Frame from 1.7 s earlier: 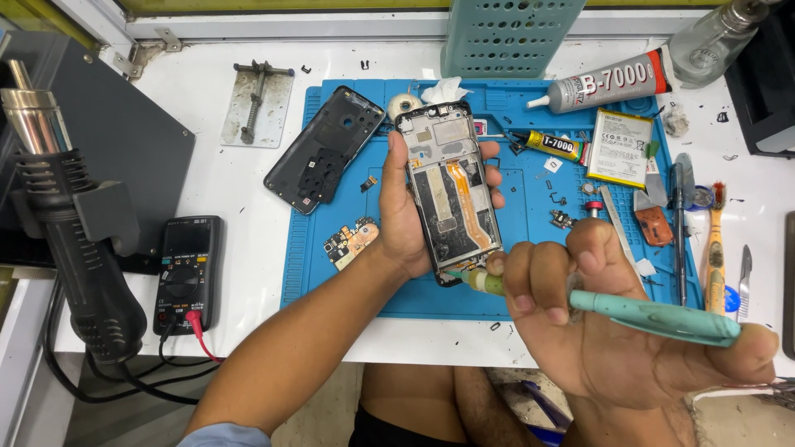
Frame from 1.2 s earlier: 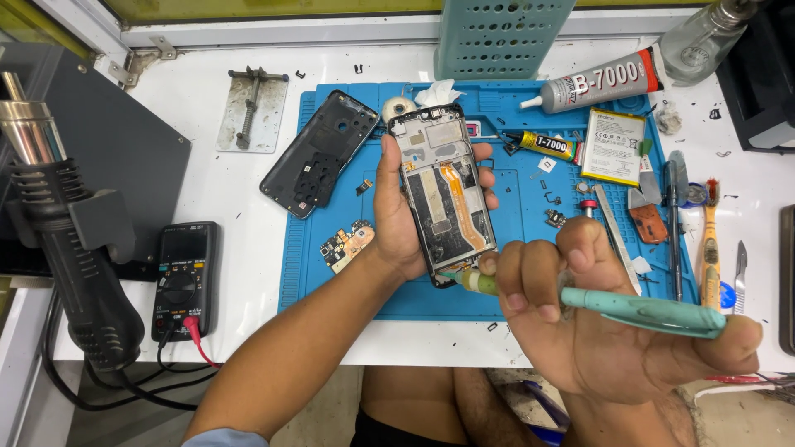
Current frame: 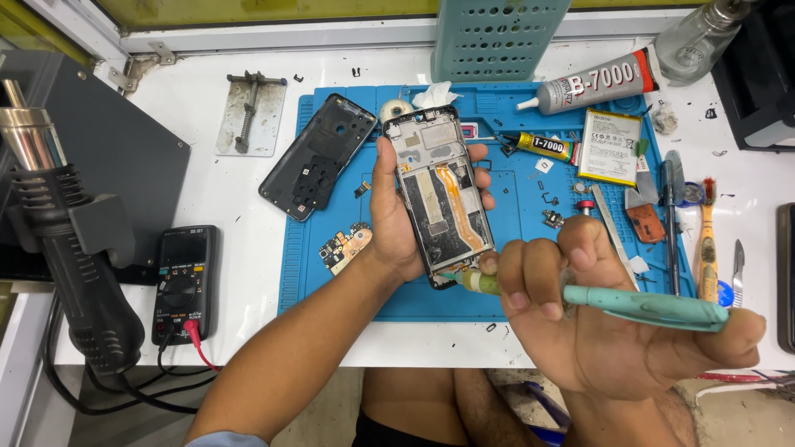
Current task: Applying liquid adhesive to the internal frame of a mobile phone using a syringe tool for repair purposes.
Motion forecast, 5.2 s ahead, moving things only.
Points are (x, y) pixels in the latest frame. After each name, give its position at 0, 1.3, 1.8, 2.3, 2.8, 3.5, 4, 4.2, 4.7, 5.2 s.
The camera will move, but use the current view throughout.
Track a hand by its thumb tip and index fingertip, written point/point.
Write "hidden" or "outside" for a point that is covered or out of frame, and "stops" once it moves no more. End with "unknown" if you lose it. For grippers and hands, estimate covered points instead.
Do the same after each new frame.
syringe with teal pen plunger: (581, 296) (595, 287) (620, 286) (610, 285) (611, 285) (610, 283) (644, 279) (642, 276) outside outside
right hand: (758, 336)/(567, 276) (780, 320)/(594, 266) outside/(625, 265) outside/(618, 272) outside/(612, 273) outside/(608, 260) outside/(647, 258) outside/(648, 253) outside (644, 34)/outside

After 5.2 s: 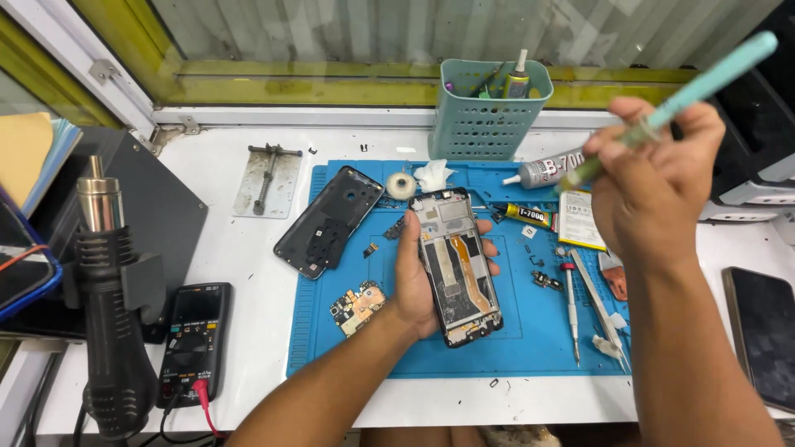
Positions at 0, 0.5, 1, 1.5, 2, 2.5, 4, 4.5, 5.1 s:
opened phone frame with orange flex cable: (457, 268) (453, 264) (453, 263) (453, 263) (451, 260) (454, 255) (520, 251) (498, 262) (472, 261)
syringe with teal pen plunger: (656, 120) (556, 19) (541, 28) (496, 86) stops
left hand: (407, 214)/(488, 226) (402, 214)/(484, 223) (404, 213)/(487, 223) (401, 211)/(485, 221) (401, 211)/(473, 206) (414, 221)/(466, 197) (516, 209)/(525, 206) (482, 218)/(513, 204) (442, 223)/(501, 222)
right hand: (606, 144)/(669, 118) (537, 20)/outside (520, 42)/(576, 2) (714, 88)/(571, 79) outside/(747, 202) (778, 271)/(790, 252) unknown

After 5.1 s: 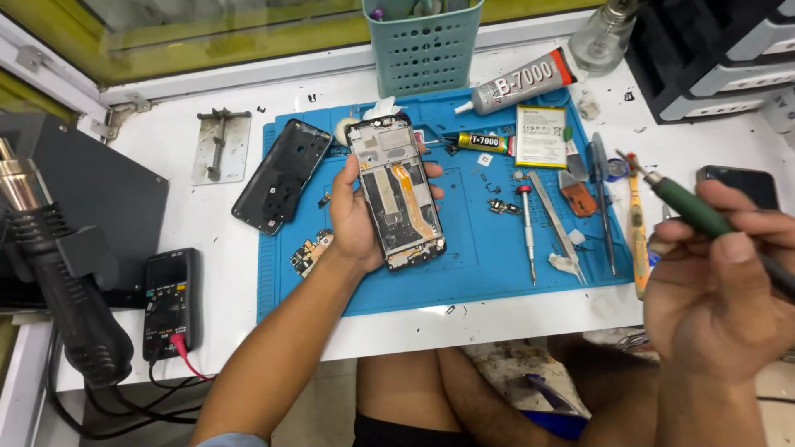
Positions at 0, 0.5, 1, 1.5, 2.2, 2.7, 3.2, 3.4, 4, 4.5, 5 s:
opened phone frame with orange flex cable: (396, 191) (359, 174) (301, 153) (322, 157) (331, 155) stops
soldering iron with green grip: (711, 220) (589, 195) (510, 180) (455, 186) (452, 185) stops
left hand: (356, 156)/(424, 147) (308, 155)/(369, 129) (243, 142)/(298, 109) (266, 128)/(340, 115) (278, 127)/(346, 116) stops
right hand: (740, 238)/(753, 221) (573, 199)/(593, 187) (501, 182)/(513, 176) (435, 182)/(442, 179) (432, 180)/(435, 175) stops

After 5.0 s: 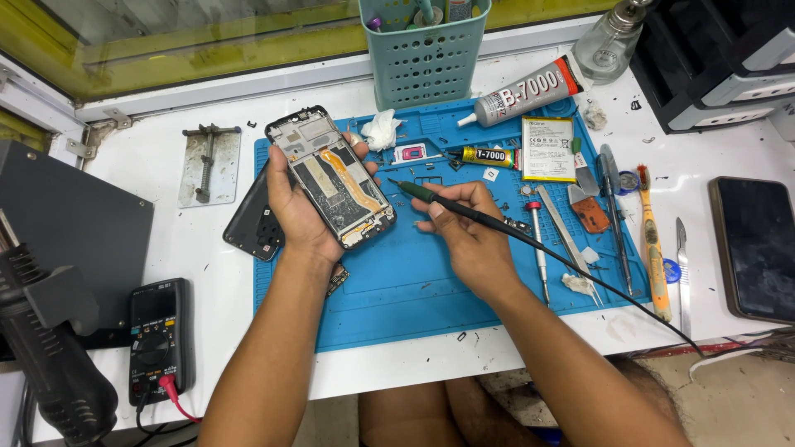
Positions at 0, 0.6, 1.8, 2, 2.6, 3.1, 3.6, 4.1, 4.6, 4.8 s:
opened phone frame with orange flex cable: (332, 176) (325, 175) (353, 187) (366, 194) (371, 199) (350, 196) (345, 195) (337, 196) stops
soldering iron with green grip: (455, 206) (505, 195) (576, 204) (594, 207) (614, 217) (513, 246) (496, 255) (484, 257) (477, 258) (472, 263)
left hand: (270, 148)/(344, 136) (261, 146)/(342, 130) (300, 161)/(376, 137) (314, 163)/(390, 145) (315, 166)/(402, 154) (295, 169)/(382, 153) (287, 178)/(369, 147) (279, 186)/(350, 151) stops
right hand: (435, 202)/(437, 197) (500, 186)/(494, 186) (573, 202)/(582, 197) (598, 201)/(598, 208) (627, 201)/(591, 213) (513, 247)/(533, 237) (490, 256)/(518, 248) (477, 257)/(507, 249) (469, 259)/(501, 256) (465, 267)/(495, 263)

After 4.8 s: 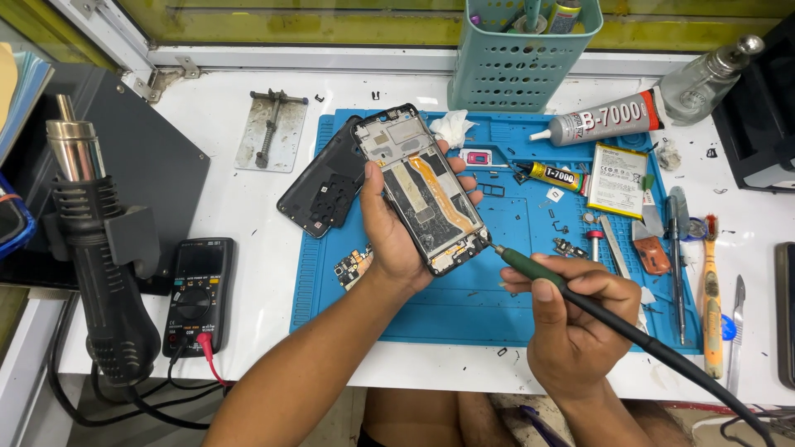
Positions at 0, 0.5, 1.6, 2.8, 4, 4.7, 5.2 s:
left hand: (369, 167)/(443, 146) (369, 169)/(443, 145) (364, 172)/(434, 141) (366, 182)/(432, 139) (369, 183)/(435, 139) (369, 181)/(437, 138) (366, 175)/(434, 140)

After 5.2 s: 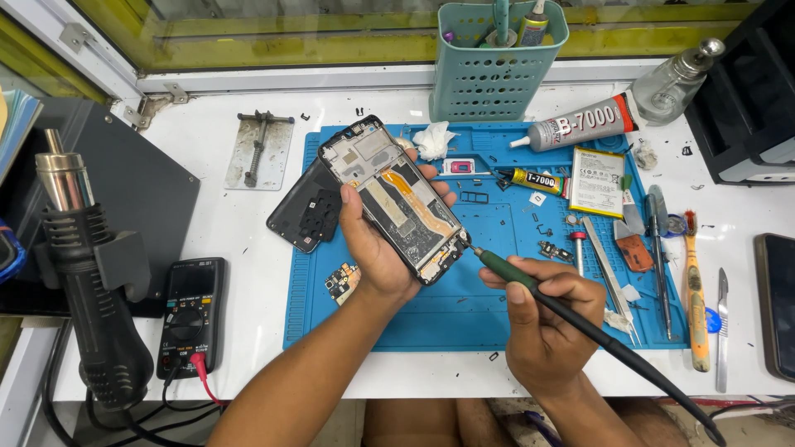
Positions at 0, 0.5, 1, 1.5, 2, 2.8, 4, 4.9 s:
opened phone frame with orange flex cable: (395, 200) (395, 200) (396, 200) (396, 199) (397, 199) (399, 200) (413, 201) (411, 200)
soldering iron with green grip: (530, 286) (532, 286) (533, 285) (535, 285) (537, 285) (539, 286) (568, 322) (557, 306)
left hand: (345, 190)/(411, 153) (346, 190)/(412, 152) (347, 191)/(412, 152) (348, 191)/(412, 151) (348, 192)/(414, 152) (349, 192)/(414, 152) (356, 189)/(438, 159) (359, 191)/(437, 160)
right hand: (519, 291)/(544, 288) (521, 290)/(547, 287) (524, 288)/(548, 287) (524, 287)/(549, 286) (526, 289)/(551, 287) (529, 288)/(555, 287) (559, 319)/(588, 317) (546, 303)/(574, 303)

